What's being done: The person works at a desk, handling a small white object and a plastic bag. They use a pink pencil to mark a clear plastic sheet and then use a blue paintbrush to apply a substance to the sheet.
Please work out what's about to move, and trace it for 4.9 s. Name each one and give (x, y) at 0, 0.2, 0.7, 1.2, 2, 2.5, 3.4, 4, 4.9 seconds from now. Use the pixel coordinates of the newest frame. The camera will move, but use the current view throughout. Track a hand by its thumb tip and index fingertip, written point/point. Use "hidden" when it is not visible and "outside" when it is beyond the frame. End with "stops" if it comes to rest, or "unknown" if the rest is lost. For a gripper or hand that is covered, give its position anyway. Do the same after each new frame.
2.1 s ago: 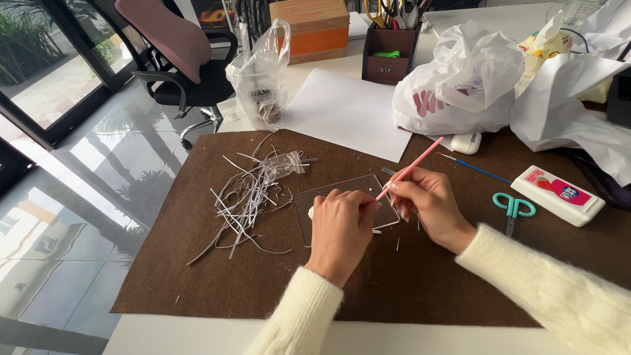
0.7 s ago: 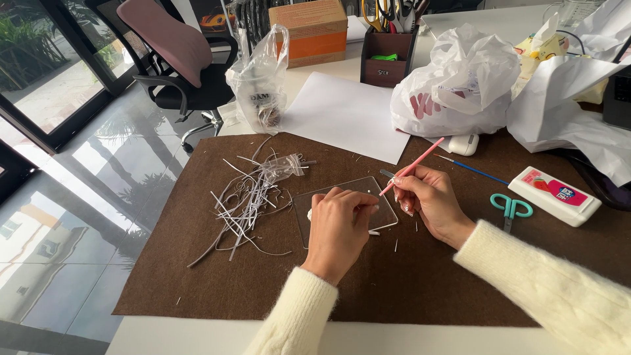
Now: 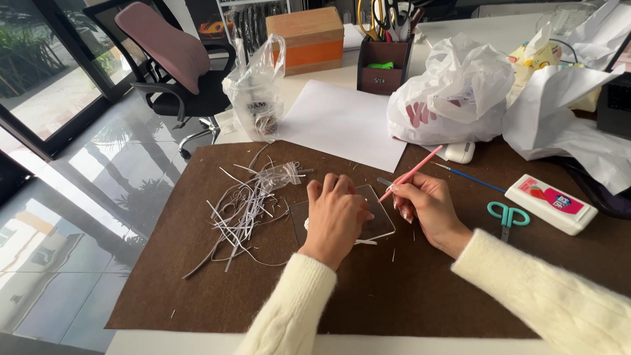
pink pencil-like tool: (410, 173) (410, 173) (411, 172) (409, 174) (386, 194) (384, 197) (384, 196) (389, 193) (399, 181)
left hand: (368, 216)/(362, 213) (373, 216)/(363, 210) (367, 201)/(366, 196) (363, 250)/(358, 243) (355, 232)/(358, 231) (356, 233)/(358, 234) (359, 244)/(357, 238) (359, 246)/(358, 240) (374, 227)/(360, 211)
right hand: (393, 187)/(392, 190) (393, 186)/(392, 189) (394, 186)/(393, 189) (392, 189)/(391, 193) (377, 212)/(372, 213) (375, 215)/(371, 217) (377, 213)/(372, 214) (379, 210)/(375, 211) (382, 199)/(378, 199)

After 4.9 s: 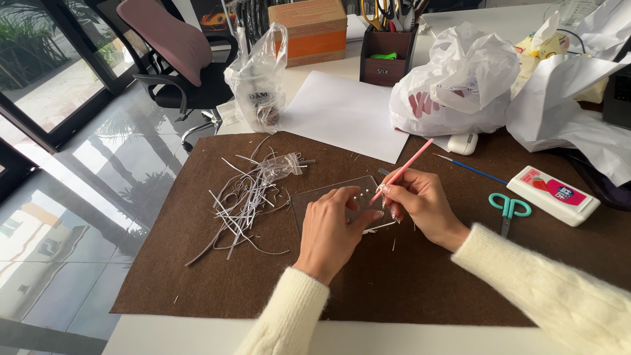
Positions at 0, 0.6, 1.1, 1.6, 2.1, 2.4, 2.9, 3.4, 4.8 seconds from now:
pink pencil-like tool: (401, 171) (413, 163) (409, 164) (408, 164) (409, 165) (411, 164) (411, 164) (416, 159) (386, 184)
left hand: (375, 215)/(361, 201) (379, 212)/(366, 214) (378, 214)/(368, 211) (377, 213)/(369, 210) (376, 212)/(370, 210) (376, 208)/(371, 201) (372, 207)/(368, 204) (355, 228)/(351, 220) (354, 229)/(356, 229)
right hand: (384, 189)/(380, 189) (397, 173)/(394, 173) (393, 176)/(390, 176) (392, 178)/(388, 176) (392, 177)/(390, 175) (393, 175)/(391, 175) (394, 175)/(391, 175) (398, 171)/(396, 174) (377, 201)/(372, 201)

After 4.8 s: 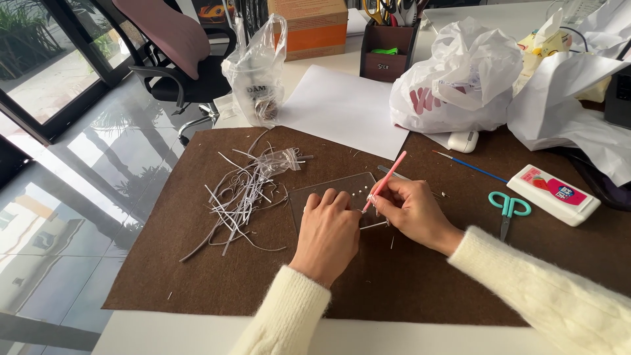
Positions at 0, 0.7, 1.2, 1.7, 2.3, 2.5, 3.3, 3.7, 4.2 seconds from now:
pink pencil-like tool: (385, 180) (375, 183) (378, 181) (379, 180) (393, 169) (395, 169) (406, 162) stops
left hand: (352, 226)/(353, 227) (353, 228)/(354, 225) (354, 224)/(354, 226) (352, 229)/(353, 227) (366, 211)/(358, 203) (366, 205)/(365, 204) (368, 205)/(362, 206) (374, 211)/(363, 208) (377, 213)/(362, 208)
right hand: (375, 198)/(370, 198) (371, 200)/(367, 202) (373, 199)/(367, 200) (372, 196)/(369, 197) (377, 186)/(371, 186) (377, 186)/(370, 185) (388, 173)/(384, 172) stops

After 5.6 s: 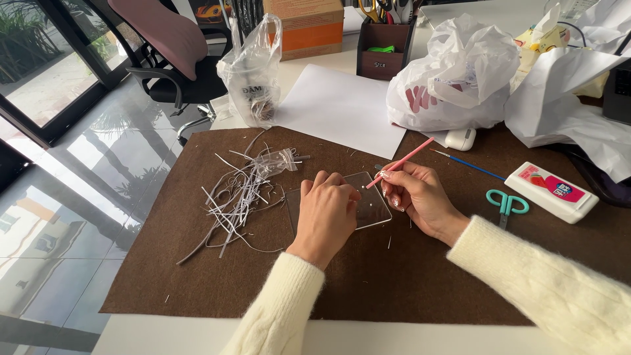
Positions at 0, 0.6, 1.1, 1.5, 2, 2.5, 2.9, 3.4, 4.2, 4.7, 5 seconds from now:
pink pencil-like tool: (399, 164) (401, 163) (442, 185) (452, 193) stops
blue paintbrush: (468, 165) (468, 165) (468, 165) (464, 165) (387, 170) (391, 154) (375, 140) (366, 148) (362, 151) (369, 150) (377, 145)
left hand: (351, 206)/(354, 203) (351, 211)/(354, 207) (338, 209)/(342, 209) (344, 218)/(340, 215) (390, 250)/(360, 208) (374, 211)/(365, 217) (367, 218)/(341, 198) (368, 216)/(342, 199) (359, 223)/(342, 198) (359, 222)/(343, 197) (353, 219)/(341, 195)
right hand: (384, 173)/(380, 171) (385, 173)/(381, 171) (456, 198)/(472, 204) (486, 175)/(490, 171) (391, 174)/(393, 173) (397, 159)/(394, 161) (367, 163)/(365, 165) (359, 174)/(357, 178) (355, 177)/(354, 180) (361, 172)/(358, 175) (369, 167)/(366, 171)

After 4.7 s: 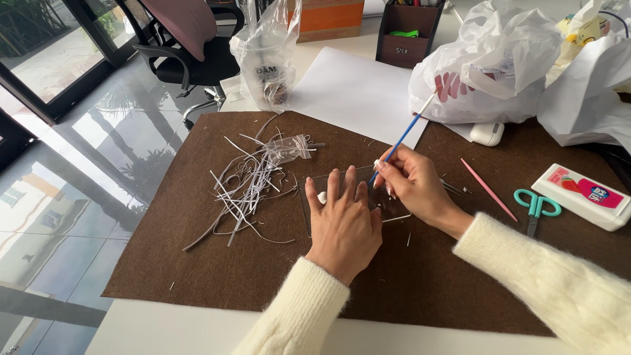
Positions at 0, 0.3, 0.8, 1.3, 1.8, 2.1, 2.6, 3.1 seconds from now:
blue paintbrush: (402, 138) (410, 133) (406, 136) (405, 134) (405, 133) (407, 135) (421, 126) (424, 127)
left hand: (376, 216)/(360, 189) (370, 213)/(358, 187) (372, 210)/(359, 186) (374, 208)/(364, 185) (378, 209)/(369, 187) (377, 208)/(369, 187) (370, 198)/(369, 186) (376, 177)/(375, 176)
right hand: (381, 164)/(377, 166) (389, 158)/(386, 163) (387, 160)/(384, 166) (383, 162)/(381, 167) (382, 163)/(380, 167) (385, 160)/(383, 164) (397, 152)/(395, 160) (398, 152)/(396, 160)

